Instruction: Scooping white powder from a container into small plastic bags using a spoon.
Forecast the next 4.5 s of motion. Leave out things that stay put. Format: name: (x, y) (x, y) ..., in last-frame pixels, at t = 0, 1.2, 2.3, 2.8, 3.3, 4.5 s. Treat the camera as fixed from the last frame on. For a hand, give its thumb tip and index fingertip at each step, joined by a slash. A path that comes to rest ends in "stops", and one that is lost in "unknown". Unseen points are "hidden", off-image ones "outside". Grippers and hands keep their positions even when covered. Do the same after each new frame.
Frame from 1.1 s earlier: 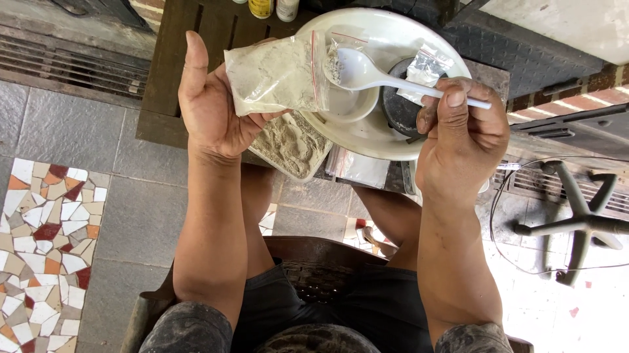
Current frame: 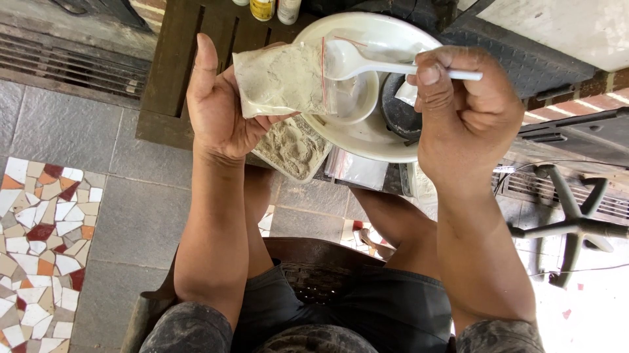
clear zip bag filled with powder: (282, 78) (283, 79) (284, 83) (286, 84) (294, 87) (293, 89)
white plastic spoon: (398, 68) (402, 79) (401, 79) (407, 76) (374, 90) (361, 84)
left hand: (200, 41)/(286, 50) (200, 44)/(284, 49) (202, 44)/(289, 53) (202, 45)/(289, 54) (207, 43)/(296, 56) (215, 43)/(296, 61)
right hand: (430, 62)/(428, 64) (429, 63)/(424, 75) (449, 67)/(440, 75) (458, 63)/(450, 69) (416, 74)/(411, 83) (399, 75)/(393, 76)

